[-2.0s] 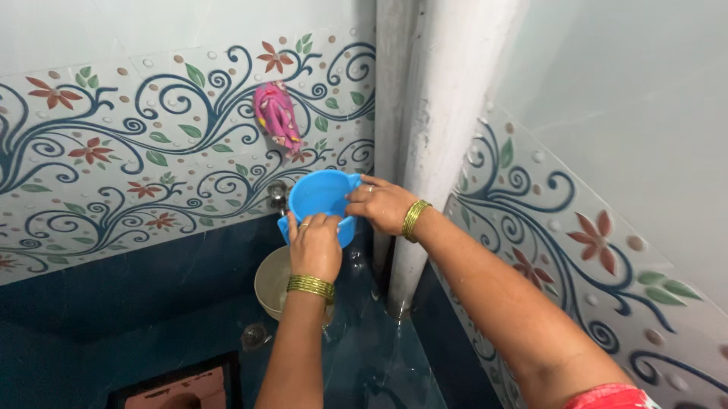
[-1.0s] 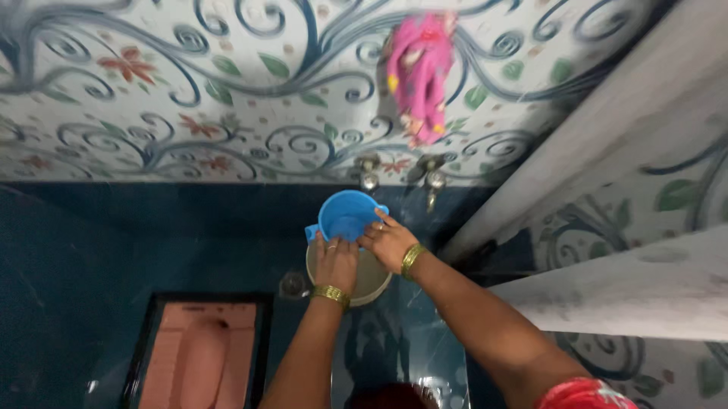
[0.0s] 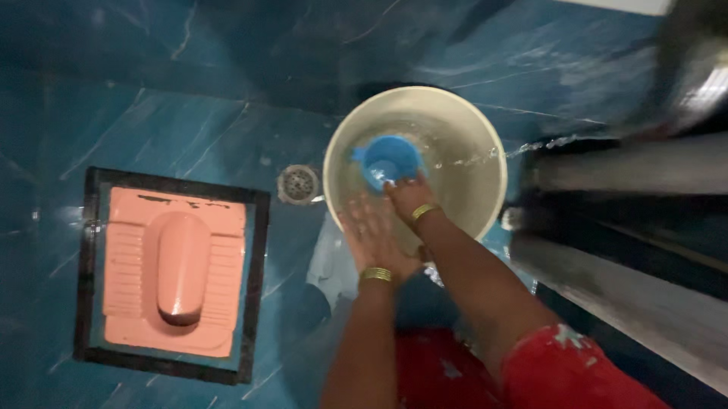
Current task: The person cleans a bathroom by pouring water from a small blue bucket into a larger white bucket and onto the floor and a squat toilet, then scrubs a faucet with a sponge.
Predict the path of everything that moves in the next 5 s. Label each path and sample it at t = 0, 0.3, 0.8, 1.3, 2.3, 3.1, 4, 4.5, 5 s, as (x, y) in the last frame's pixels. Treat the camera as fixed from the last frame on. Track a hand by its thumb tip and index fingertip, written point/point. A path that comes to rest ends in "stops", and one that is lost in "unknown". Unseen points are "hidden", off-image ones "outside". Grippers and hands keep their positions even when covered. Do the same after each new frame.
small blue plastic mug: (389, 162) (390, 173) (387, 168) (394, 183) hidden hidden hidden hidden hidden
left hand: (426, 253)/(385, 197) (422, 251)/(392, 192) (421, 253)/(395, 194) (390, 230)/(377, 196) unknown
right hand: (395, 196)/(388, 186) (391, 191)/(386, 183) (394, 186)/(390, 176) (419, 217)/(415, 217) unknown

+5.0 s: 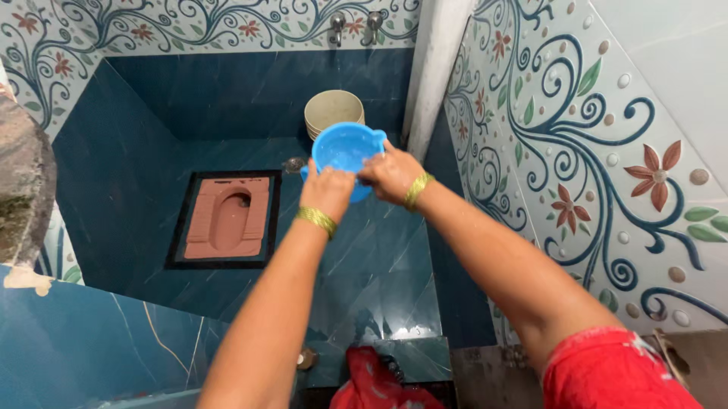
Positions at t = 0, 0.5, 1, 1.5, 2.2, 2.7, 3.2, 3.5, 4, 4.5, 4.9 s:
small blue plastic mug: (346, 157) (359, 254) (327, 253) (383, 266) (416, 256) (447, 187) (425, 148) (409, 166) (401, 121) (424, 148) (402, 143)
left hand: (345, 183)/(347, 180) (355, 273)/(359, 267) (327, 271)/(328, 265) (370, 246)/(371, 243) (413, 242)/(407, 230) (443, 152)/(443, 147) (413, 141)/(410, 125) (401, 163)/(389, 132) (415, 134)/(420, 130) (428, 180)/(435, 173) (403, 177)/(412, 171)
right hand: (374, 184)/(366, 181) (372, 271)/(364, 266) (338, 266)/(334, 261) (375, 245)/(372, 238) (416, 239)/(420, 229) (447, 152)/(452, 146) (428, 130)/(425, 117) (409, 140)/(408, 129) (429, 161)/(428, 122) (446, 182)/(446, 173) (418, 178)/(419, 171)

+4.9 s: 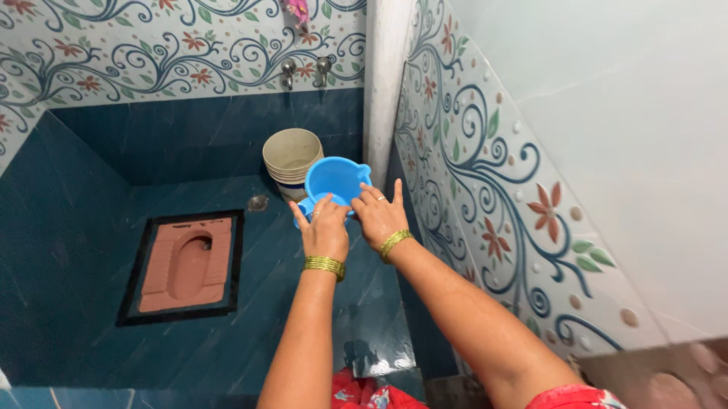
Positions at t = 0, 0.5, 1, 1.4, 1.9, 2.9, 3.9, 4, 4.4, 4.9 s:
small blue plastic mug: (337, 184) (295, 137) (284, 117) (281, 110) (260, 89) (237, 70) (266, 87) (270, 99) (287, 134) (298, 172)
left hand: (340, 216)/(349, 209) (295, 169)/(305, 162) (286, 149)/(295, 140) (286, 140)/(292, 133) (264, 115)/(271, 109) (250, 90)/(252, 85) (263, 114)/(260, 92) (266, 125)/(264, 104) (284, 154)/(278, 137) (302, 179)/(291, 174)
right hand: (356, 215)/(356, 209) (316, 169)/(317, 163) (303, 147)/(305, 140) (306, 139)/(302, 132) (282, 112)/(280, 108) (266, 88)/(258, 83) (276, 103)/(273, 102) (278, 113)/(276, 113) (290, 144)/(288, 140) (304, 179)/(298, 173)

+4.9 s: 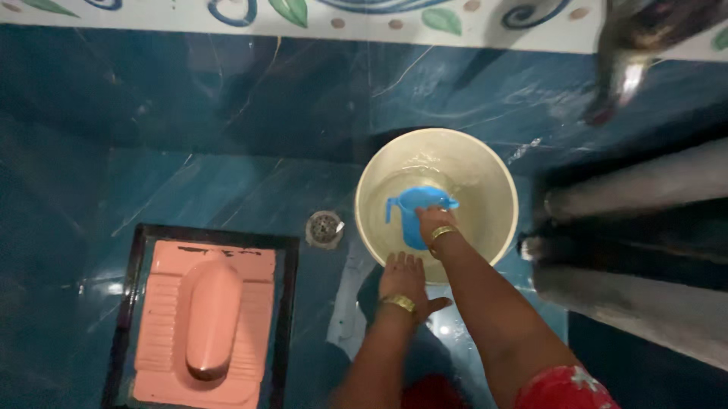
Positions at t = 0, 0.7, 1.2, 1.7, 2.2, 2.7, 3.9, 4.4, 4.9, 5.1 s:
small blue plastic mug: (421, 214) (402, 228) (399, 199) (452, 212) (508, 237) outside hidden hidden hidden hidden
left hand: (448, 303)/(417, 257) (438, 296)/(427, 241) (439, 298)/(431, 231) (460, 294)/(439, 231) (472, 286)/(460, 288) (704, 408)/(651, 387) unknown
right hand: (433, 241)/(419, 213) (412, 236)/(410, 233) (414, 228)/(410, 224) (462, 260)/(445, 245) (568, 345)/(529, 314) outside unknown

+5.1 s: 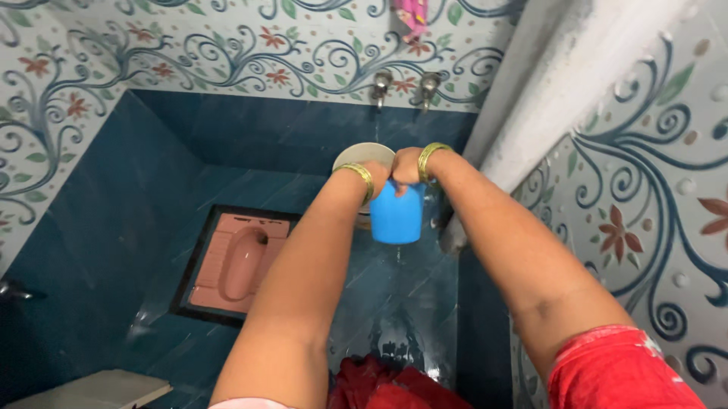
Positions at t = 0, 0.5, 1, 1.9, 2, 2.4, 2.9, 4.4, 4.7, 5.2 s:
small blue plastic mug: (396, 210) (290, 209) (198, 177) (174, 251) (162, 252) (77, 205) (84, 140) (351, 131) (363, 156) (367, 185)
left hand: (376, 188)/(385, 180) (258, 192)/(272, 184) (180, 177)/(187, 169) (134, 243)/(140, 240) (122, 238)/(124, 238) (49, 178)/outside (81, 126)/(41, 96) (347, 149)/(347, 147) (366, 184)/(360, 162) (368, 200)/(360, 183)
right hand: (399, 196)/(400, 184) (289, 191)/(283, 180) (206, 179)/(194, 170) (151, 224)/(154, 224) (138, 228)/(139, 226) (68, 183)/(75, 184) (86, 113)/(80, 118) (359, 146)/(354, 146) (372, 175)/(366, 171) (372, 197)/(369, 197)

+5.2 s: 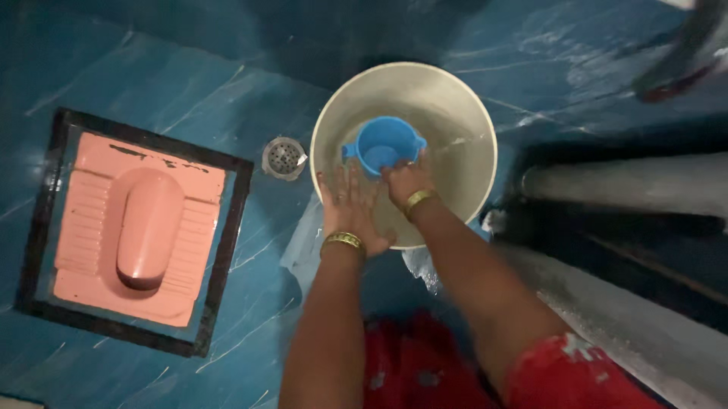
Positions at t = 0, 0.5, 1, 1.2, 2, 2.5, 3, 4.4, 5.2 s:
small blue plastic mug: (386, 145) (374, 160) (369, 168) (367, 166) (402, 157) (213, 353) hidden hidden hidden
left hand: (391, 237)/(377, 177) (389, 234)/(385, 174) (393, 242)/(388, 182) (385, 243)/(386, 182) (370, 222)/(378, 174) outside unknown
right hand: (392, 179)/(385, 171) (373, 182)/(368, 167) (370, 180)/(367, 168) (369, 181)/(368, 170) (422, 199)/(406, 192) (356, 406)/(325, 395) unknown

